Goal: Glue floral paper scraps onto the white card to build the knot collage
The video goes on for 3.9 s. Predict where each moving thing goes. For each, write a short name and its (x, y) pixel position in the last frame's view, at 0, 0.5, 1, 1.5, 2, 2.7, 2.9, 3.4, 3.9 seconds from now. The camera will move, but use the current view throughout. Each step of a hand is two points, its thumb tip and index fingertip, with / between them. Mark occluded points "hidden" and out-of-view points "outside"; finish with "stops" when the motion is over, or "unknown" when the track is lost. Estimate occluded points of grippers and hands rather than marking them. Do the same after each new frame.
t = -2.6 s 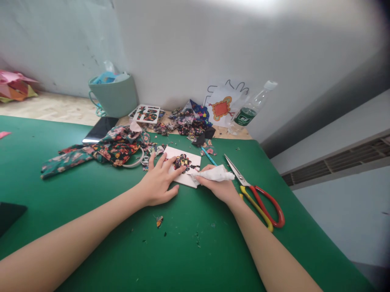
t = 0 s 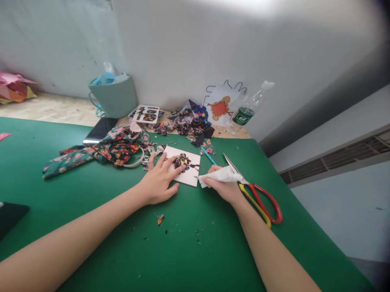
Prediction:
white tissue-wrapped glue tube: (222, 175) (224, 174) (231, 169) (219, 165) (213, 162) (205, 164) stops
left hand: (178, 185)/(185, 167) (178, 185)/(186, 167) (178, 183)/(185, 168) (187, 200)/(186, 172) (180, 191)/(184, 170) stops
right hand: (204, 177)/(211, 181) (207, 178)/(213, 180) (213, 170)/(218, 171) (204, 170)/(205, 164) (199, 169)/(201, 163) (193, 173)/(196, 162) stops

